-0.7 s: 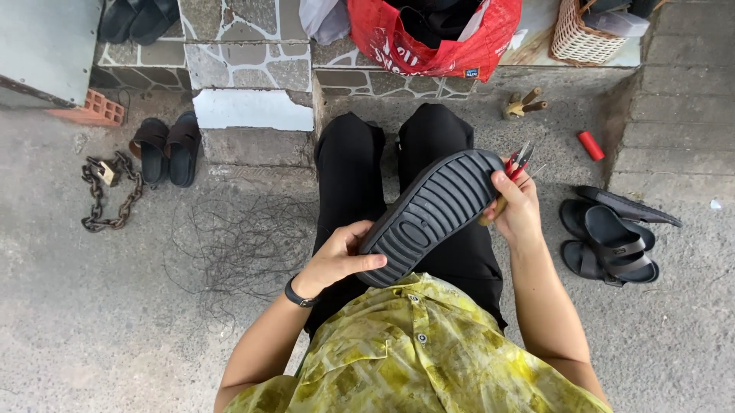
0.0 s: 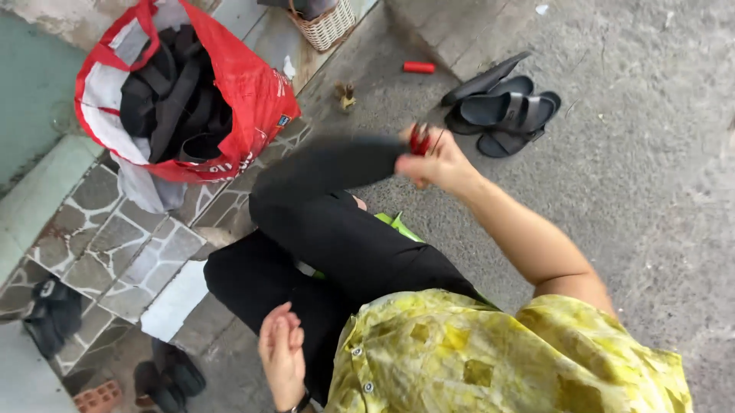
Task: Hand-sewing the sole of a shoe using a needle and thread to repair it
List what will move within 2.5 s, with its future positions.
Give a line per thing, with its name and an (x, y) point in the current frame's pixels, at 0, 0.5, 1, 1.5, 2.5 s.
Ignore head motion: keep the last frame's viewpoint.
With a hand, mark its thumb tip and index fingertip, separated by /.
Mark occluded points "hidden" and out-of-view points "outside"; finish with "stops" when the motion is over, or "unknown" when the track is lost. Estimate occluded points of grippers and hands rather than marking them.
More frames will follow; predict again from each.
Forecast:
dark two-strap sandal: (333, 164) (359, 197) (363, 187) (396, 120) (454, 58)
red thread snips and sewing awl: (419, 141) (420, 155) (416, 156) (458, 107) (429, 195)
left hand: (280, 319)/(287, 306) (310, 293)/(312, 279) (319, 292)/(322, 279) (315, 291)/(321, 279) (320, 281)/(332, 275)
right hand: (396, 164)/(401, 149) (401, 178)/(401, 170) (404, 181)/(401, 170) (431, 111)/(446, 119) (431, 201)/(432, 201)

